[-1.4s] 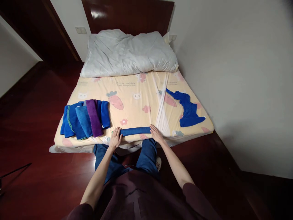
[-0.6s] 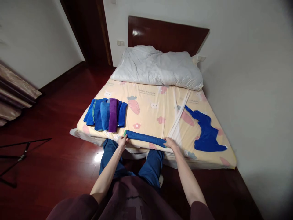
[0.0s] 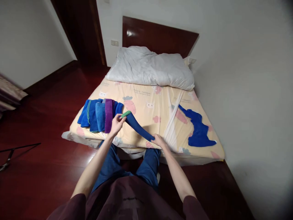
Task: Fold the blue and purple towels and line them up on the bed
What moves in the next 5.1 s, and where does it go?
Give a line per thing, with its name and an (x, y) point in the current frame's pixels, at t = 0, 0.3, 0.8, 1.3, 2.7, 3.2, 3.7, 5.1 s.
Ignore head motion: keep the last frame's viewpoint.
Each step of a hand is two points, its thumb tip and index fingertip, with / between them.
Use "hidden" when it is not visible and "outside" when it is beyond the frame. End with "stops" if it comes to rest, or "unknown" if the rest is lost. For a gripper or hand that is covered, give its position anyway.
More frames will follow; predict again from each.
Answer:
blue towel with green trim: (137, 127) (128, 119) (116, 115) (118, 113) (117, 116) stops
plain royal blue towel: (200, 134) (200, 134) (200, 134) (200, 134) (202, 134) (188, 128) (151, 139) (133, 154)
left hand: (126, 117)/(123, 117) (121, 108)/(119, 105) (111, 102)/(108, 98) (111, 101)/(108, 92) unknown
right hand: (152, 141)/(150, 139) (136, 136)/(136, 135) (116, 134)/(117, 134) (116, 134)/(120, 130) (187, 139)/(191, 136) (175, 135)/(176, 132) (124, 155)/(123, 152) (134, 162)/(132, 162)

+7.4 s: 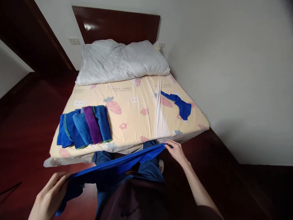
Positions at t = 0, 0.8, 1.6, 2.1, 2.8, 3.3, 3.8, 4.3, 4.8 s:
plain royal blue towel: (114, 169) (143, 138) (149, 133) (158, 148) (152, 101) (148, 119) (148, 120) (145, 116) (145, 116)
left hand: (67, 183)/(80, 170) (79, 149)/(85, 142) unknown
right hand: (165, 144)/(162, 144) (206, 136)/(202, 133) (213, 131)/(210, 130) (212, 127)/(209, 128) (191, 103)/(189, 103) (179, 125)/(178, 126) (174, 125)/(172, 122) (152, 122)/(155, 118) (152, 121)/(155, 117)

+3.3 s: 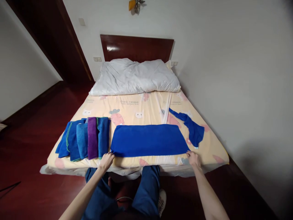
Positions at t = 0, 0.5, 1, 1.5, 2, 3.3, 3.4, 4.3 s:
left hand: (111, 157)/(114, 159) (118, 156)/(116, 159) (128, 136)/(125, 130) (129, 132)/(125, 126) (130, 142)/(128, 135) (131, 142)/(130, 134) (131, 142)/(130, 134) (130, 143)/(129, 136)
right hand: (187, 153)/(186, 153) (180, 151)/(179, 147) (155, 143)/(159, 139) (155, 142)/(159, 138) (154, 142)/(158, 137) (155, 133)/(156, 128) (159, 135)/(159, 130) (165, 149)/(168, 143)

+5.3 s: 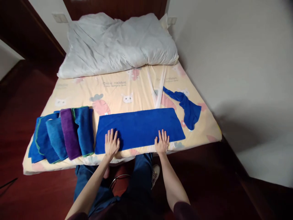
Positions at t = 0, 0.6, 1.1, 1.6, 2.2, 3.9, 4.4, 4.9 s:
plain royal blue towel: (138, 128) (138, 128) (138, 128) (138, 128) (138, 128) (140, 130) (139, 136) (121, 131)
left hand: (119, 139)/(117, 130) (142, 116)/(141, 109) (120, 164)/(123, 153) unknown

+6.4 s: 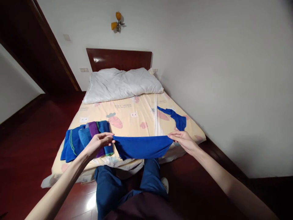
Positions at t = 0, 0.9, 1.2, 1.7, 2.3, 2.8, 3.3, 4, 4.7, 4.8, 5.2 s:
plain royal blue towel: (142, 147) (133, 122) (133, 138) (134, 143) (133, 143) (134, 144) (134, 144) (133, 138) stops
left hand: (113, 137)/(114, 135) (115, 131)/(115, 129) (119, 152)/(119, 152) (120, 158)/(119, 161) (121, 132)/(120, 133) (119, 128)/(119, 129) (120, 127)/(119, 128) (120, 124)/(119, 123) (127, 125)/(124, 121) (129, 126)/(126, 123) (128, 128)/(125, 124)
right hand: (168, 136)/(168, 135) (150, 130)/(150, 131) (148, 148)/(149, 149) (151, 153)/(151, 152) (142, 130)/(143, 132) (142, 124)/(143, 127) (142, 124)/(142, 124) (141, 120)/(141, 122) (135, 122)/(135, 119) (133, 126)/(133, 122) (134, 126)/(135, 122)

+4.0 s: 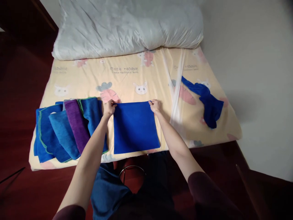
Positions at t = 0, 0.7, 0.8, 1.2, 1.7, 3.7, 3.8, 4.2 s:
left hand: (116, 105)/(115, 104) (127, 110)/(123, 102) (129, 112)/(125, 105) (129, 114)/(124, 107) (124, 154)/(121, 144) (115, 159)/(117, 156) (115, 159)/(117, 156) (113, 159)/(114, 155)
right hand: (149, 101)/(150, 104) (140, 105)/(141, 99) (136, 111)/(137, 104) (138, 111)/(139, 103) (148, 142)/(147, 132) (156, 149)/(159, 147) (155, 148)/(159, 147) (158, 152)/(159, 147)

